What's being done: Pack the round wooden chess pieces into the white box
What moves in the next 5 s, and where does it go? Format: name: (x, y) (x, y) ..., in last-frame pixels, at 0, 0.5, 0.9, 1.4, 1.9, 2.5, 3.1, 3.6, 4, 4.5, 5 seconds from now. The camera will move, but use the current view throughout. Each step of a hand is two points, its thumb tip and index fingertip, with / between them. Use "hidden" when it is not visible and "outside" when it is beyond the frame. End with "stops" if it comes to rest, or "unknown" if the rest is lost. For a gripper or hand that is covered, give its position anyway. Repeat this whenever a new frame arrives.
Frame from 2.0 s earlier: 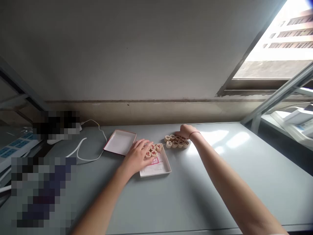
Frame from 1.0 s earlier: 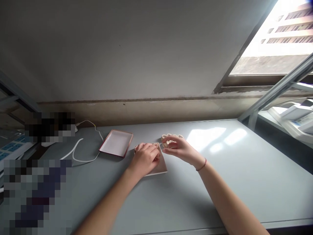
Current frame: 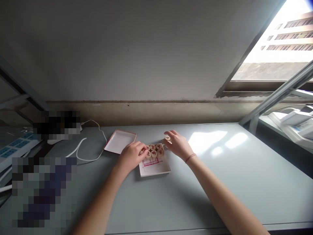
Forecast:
round wooden chess piece with black character: (168, 138) (164, 138) (154, 152) (155, 153) (151, 159) (144, 161) stops
round wooden chess piece with black character: (172, 138) (172, 138) (172, 138) (172, 138) (172, 138) (172, 138) (166, 138) (161, 137) (157, 150) (160, 152) (150, 161)
left hand: (145, 150)/(146, 153) (147, 151)/(150, 151) (146, 158)/(151, 153) (142, 165)/(143, 166) (141, 165)/(143, 167) (138, 160)/(141, 161) (140, 150)/(143, 152) (146, 151)/(150, 145) (152, 156)/(156, 150) (152, 164)/(154, 165) (141, 154)/(149, 151)
right hand: (165, 140)/(163, 137) (162, 139)/(160, 139) (151, 152)/(151, 152) (153, 155)/(150, 152) (151, 162)/(148, 160) (149, 165)/(147, 166) (169, 137)/(169, 135) (161, 138)/(160, 136) (155, 150)/(155, 148) (158, 154)/(155, 152) (153, 164)/(151, 165)

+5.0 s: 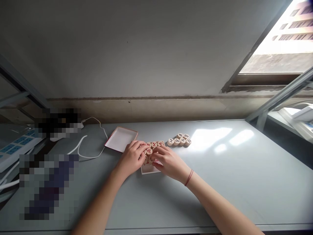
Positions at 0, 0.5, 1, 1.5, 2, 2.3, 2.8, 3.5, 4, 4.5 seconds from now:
round wooden chess piece with black character: (180, 136) (180, 136) (180, 130) (163, 147) (169, 145) (163, 155) (157, 157) stops
round wooden chess piece with black character: (186, 136) (186, 136) (186, 136) (186, 136) (186, 136) (186, 136) (186, 136) (187, 134) (181, 137) (172, 142)
left hand: (142, 151)/(150, 148) (141, 152)/(150, 150) (145, 152)/(150, 147) (157, 156)/(160, 152) (161, 160)/(160, 163) (156, 162)/(157, 153) (154, 164)/(157, 150) (156, 162)/(157, 149) (167, 150)/(169, 142) (164, 155)/(165, 154)
right hand: (154, 161)/(152, 162) (173, 135)/(173, 134) (174, 132)/(174, 129) (160, 147)/(158, 143) (167, 146)/(164, 146) (163, 158)/(159, 157) (160, 160)/(158, 163) (182, 134)/(184, 134) (165, 146)/(164, 147) (175, 138)/(171, 138)

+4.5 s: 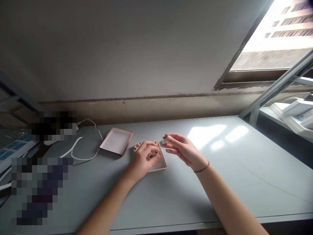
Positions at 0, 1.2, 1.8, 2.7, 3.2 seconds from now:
round wooden chess piece with black character: (165, 142) (159, 155) stops
round wooden chess piece with black character: (165, 140) (165, 140) (160, 142) (153, 151) (141, 164)
left hand: (157, 155)/(159, 154) (143, 173)/(142, 173) (145, 160)/(147, 151) (143, 173)/(144, 169) (129, 164)/(135, 161)
right hand: (167, 137)/(164, 137) (160, 158)/(159, 157) (158, 146)/(155, 142) (152, 157)/(150, 153) (141, 168)/(142, 170)

